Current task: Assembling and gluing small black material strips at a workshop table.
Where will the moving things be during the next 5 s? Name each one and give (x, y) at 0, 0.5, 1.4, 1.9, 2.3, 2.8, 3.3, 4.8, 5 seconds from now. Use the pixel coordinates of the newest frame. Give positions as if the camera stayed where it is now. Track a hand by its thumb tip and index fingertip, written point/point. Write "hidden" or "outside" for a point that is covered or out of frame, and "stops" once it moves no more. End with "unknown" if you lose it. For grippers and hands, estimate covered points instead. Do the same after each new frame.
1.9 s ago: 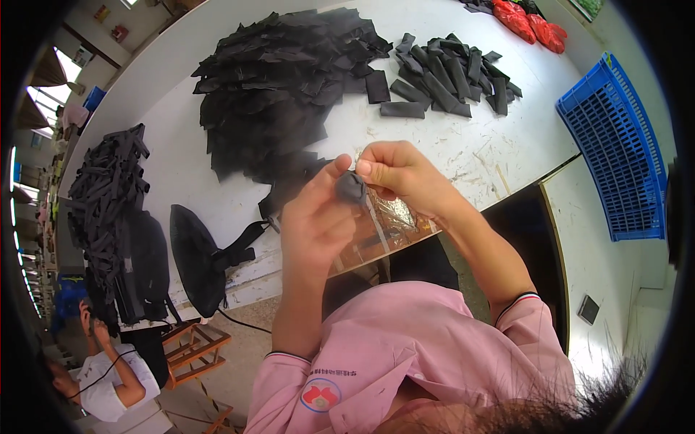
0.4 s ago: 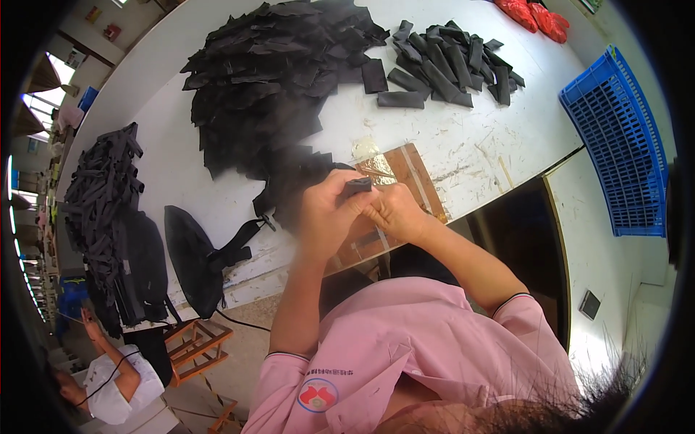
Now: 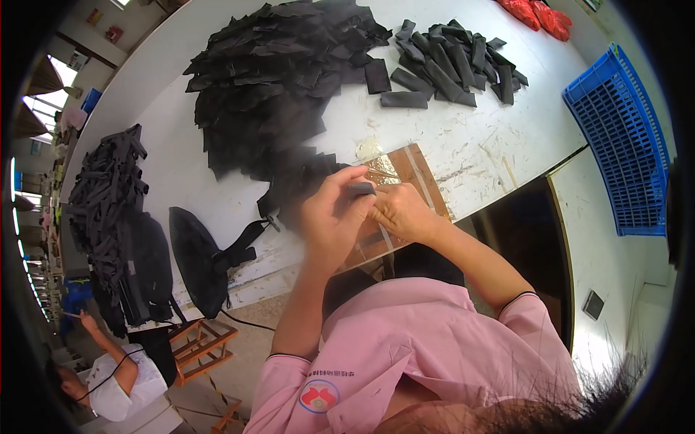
small black fabric sleeve: (361, 190) (357, 194) (340, 203) hidden hidden hidden hidden hidden hidden
small black fabric sleeve: hidden hidden hidden hidden hidden (334, 206) (349, 236) (360, 237) (355, 227)
left hand: (365, 192)/(366, 181) (353, 193)/(357, 177) (311, 201)/(317, 187) (332, 201)/(323, 188) (336, 205)/(328, 199) (327, 203)/(325, 201) (337, 229)/(339, 231) (359, 241)/(349, 232) (346, 230)/(346, 224)
right hand: (361, 210)/(372, 207) (360, 210)/(375, 206) (357, 213)/(376, 207) (393, 89)/(389, 119) (377, 215)/(386, 233) (363, 230)/(370, 234) (356, 236)/(356, 232) (364, 234)/(365, 232) (368, 228)/(369, 233)

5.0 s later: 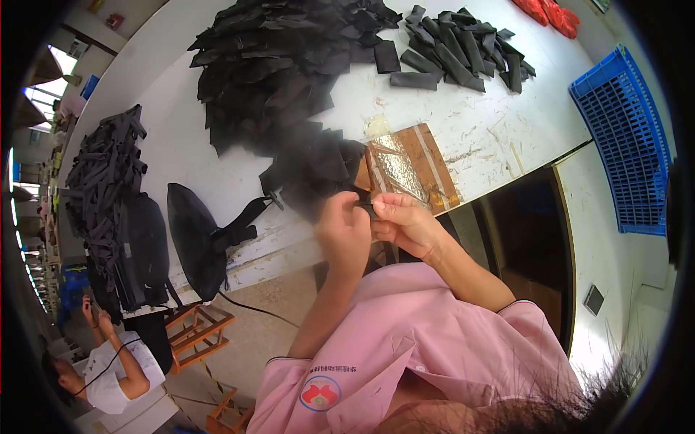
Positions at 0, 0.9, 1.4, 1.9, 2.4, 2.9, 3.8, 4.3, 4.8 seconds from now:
small black fabric sleeve: (364, 203) (366, 187) (362, 165) (361, 161) (356, 165) (379, 168) (435, 17) hidden hidden
small black fabric sleeve: hidden hidden hidden hidden hidden hidden hidden (339, 150) (354, 197)
left hand: (352, 208)/(352, 202) (339, 172)/(335, 158) (348, 171)/(349, 156) (352, 168)/(341, 148) (362, 172)/(362, 162) (368, 165)/(369, 151) (341, 179)/(333, 164) (326, 177)/(324, 175) (343, 207)/(333, 200)
right hand: (377, 205)/(377, 211) (376, 151)/(379, 166) (370, 159)/(377, 178) (368, 160)/(372, 174) (367, 187)/(378, 179) (370, 186)/(383, 177) (403, 79)/(399, 93) (379, 203)/(385, 201) (371, 204)/(371, 196)

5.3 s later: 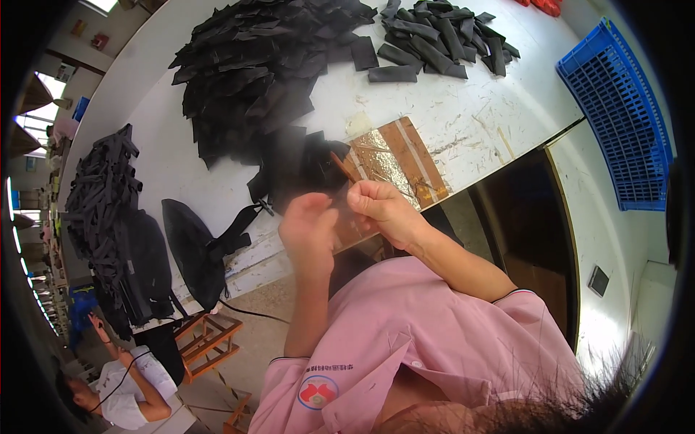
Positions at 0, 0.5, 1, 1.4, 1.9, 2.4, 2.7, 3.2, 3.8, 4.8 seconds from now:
small black fabric sleeve: (342, 202) (354, 203) (316, 167) (353, 166) (353, 165) (326, 166) (353, 159) (331, 170) hidden hidden
left hand: (327, 210)/(319, 194) (345, 211)/(337, 202) (298, 165)/(308, 147) (338, 175)/(330, 155) (335, 169)/(332, 149) (341, 170)/(338, 154) (362, 165)/(358, 154) (301, 166)/(313, 159) (319, 190)/(311, 174) (280, 202)/(279, 203)
right hand: (347, 196)/(352, 209) (364, 197)/(367, 202) (333, 141)/(347, 162) (341, 149)/(347, 160) (352, 149)/(356, 164) (345, 180)/(359, 175) (354, 180)/(360, 182) (343, 186)/(365, 178) (375, 51)/(371, 71) (336, 215)/(355, 229)

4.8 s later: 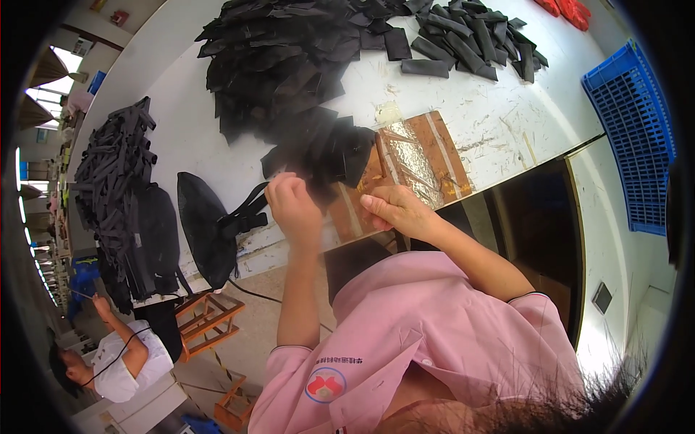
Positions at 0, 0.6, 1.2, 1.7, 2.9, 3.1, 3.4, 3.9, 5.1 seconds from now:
small black fabric sleeve: (317, 190) (345, 192) (378, 225) (443, 233) (433, 242) (441, 227) (450, 159) (417, 177) (391, 170)
left hand: (303, 184)/(302, 185) (352, 235)/(352, 235) (309, 150)/(323, 149) (279, 139)/(282, 135) (327, 177)/(336, 172) (309, 171)/(318, 165) (347, 204)/(352, 201) (399, 163)/(404, 172) (380, 176)/(378, 177)
right hand: (361, 202)/(377, 219) (346, 200)/(355, 207) (369, 221)/(379, 229) (445, 242)/(444, 240) (442, 253)/(449, 244) (449, 242)/(456, 233) (459, 180)/(458, 165) (432, 183)/(424, 165) (405, 178)/(400, 165)

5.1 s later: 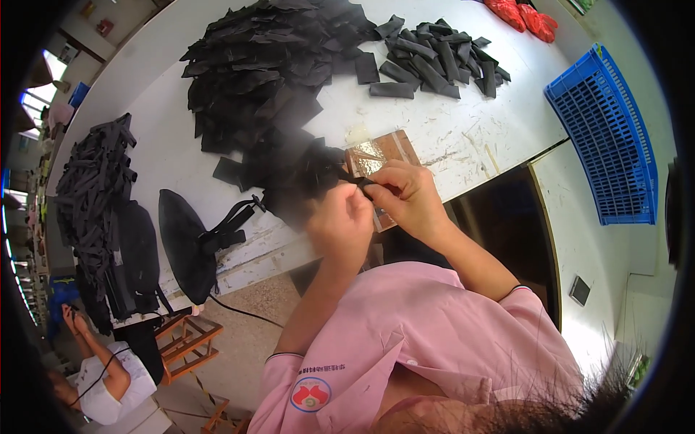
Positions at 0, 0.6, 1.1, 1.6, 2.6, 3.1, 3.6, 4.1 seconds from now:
small black fabric sleeve: (362, 184) (353, 193) (355, 188) (342, 163) (325, 174) (362, 170) (360, 173) (335, 180)
left hand: (352, 190)/(351, 191) (343, 200)/(333, 184) (345, 194)/(344, 186) (315, 161)/(325, 150) (318, 173)/(320, 165) (368, 175)/(364, 166) (360, 168)/(360, 155) (309, 164)/(319, 162)
right hand: (375, 191)/(370, 179) (366, 191)/(368, 198) (364, 190)/(370, 187) (348, 148)/(357, 165) (346, 187)/(364, 172) (354, 188)/(361, 183) (349, 191)/(362, 182) (344, 194)/(365, 188)

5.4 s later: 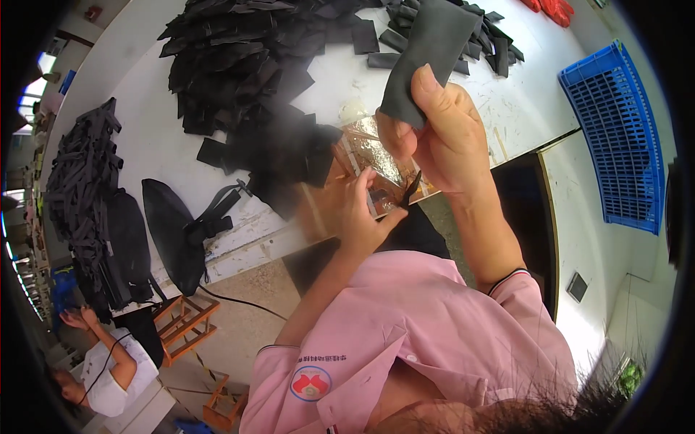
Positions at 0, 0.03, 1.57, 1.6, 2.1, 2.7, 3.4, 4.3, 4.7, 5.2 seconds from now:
small black fabric sleeve: (428, 60) (427, 61) (402, 89) (402, 89) (402, 89) (402, 89) (402, 89) (402, 89) (402, 89) hidden
small black fabric sleeve: (407, 192) (408, 187) (438, 148) (435, 151) (408, 166) (381, 165) (378, 180) (368, 191) (349, 178) (335, 152)
left hand: (403, 208)/(379, 175) (407, 201)/(384, 170) (382, 187)/(378, 169) (384, 185)/(381, 168) (400, 170)/(399, 174) (364, 178)/(360, 172) (374, 180)/(367, 178) (369, 206)/(364, 181) (339, 185)/(330, 175) (311, 158)/(324, 142)
right hand: (415, 72)/(393, 134) (421, 70)/(397, 133) (436, 156)/(450, 163) (434, 159)/(446, 163) (413, 190)/(416, 174) (397, 182)/(397, 177) (393, 185)/(392, 177) (378, 181)/(378, 190) (359, 176)/(368, 173) (348, 133)/(355, 156)

